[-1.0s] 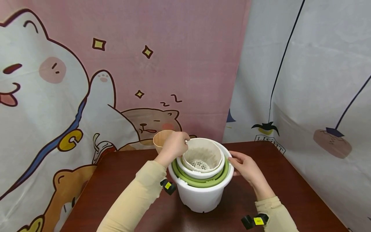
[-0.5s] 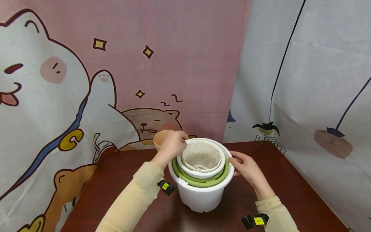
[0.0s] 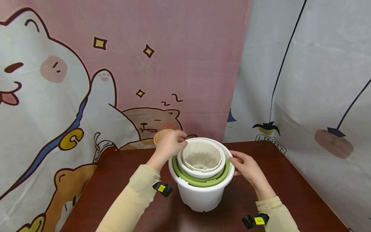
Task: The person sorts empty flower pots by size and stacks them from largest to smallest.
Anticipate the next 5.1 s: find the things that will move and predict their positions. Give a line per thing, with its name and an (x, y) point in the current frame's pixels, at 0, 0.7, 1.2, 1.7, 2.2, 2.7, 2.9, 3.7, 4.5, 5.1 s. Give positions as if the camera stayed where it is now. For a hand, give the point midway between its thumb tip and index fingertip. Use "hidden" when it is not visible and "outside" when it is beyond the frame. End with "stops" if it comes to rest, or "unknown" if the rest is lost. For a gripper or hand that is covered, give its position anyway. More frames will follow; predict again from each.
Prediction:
orange ribbed flower pot: (165, 141) (165, 141) (165, 141) (165, 141) (165, 141) (165, 141) (165, 141) (165, 141) (166, 146) (165, 151)
left hand: (190, 140) (181, 140) (172, 143) (169, 145) (172, 145) (173, 146) (174, 146) (175, 149) (171, 153) (169, 155)

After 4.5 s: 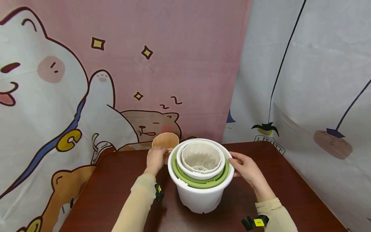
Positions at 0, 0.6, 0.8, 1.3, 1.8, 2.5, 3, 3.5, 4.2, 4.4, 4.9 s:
orange ribbed flower pot: (166, 147) (164, 152) (164, 153) (162, 148) (160, 140) (160, 131) (163, 127) (170, 125) (188, 129) (191, 131) (199, 138)
left hand: (171, 154) (168, 156) (168, 156) (166, 152) (163, 145) (163, 138) (164, 133) (170, 133) (185, 139) (187, 139) (193, 143)

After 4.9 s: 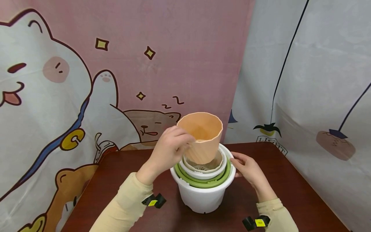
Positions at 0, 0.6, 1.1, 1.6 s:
orange ribbed flower pot: (201, 137) (205, 145) (206, 150) hidden
left hand: (195, 143) (201, 152) (202, 155) unknown

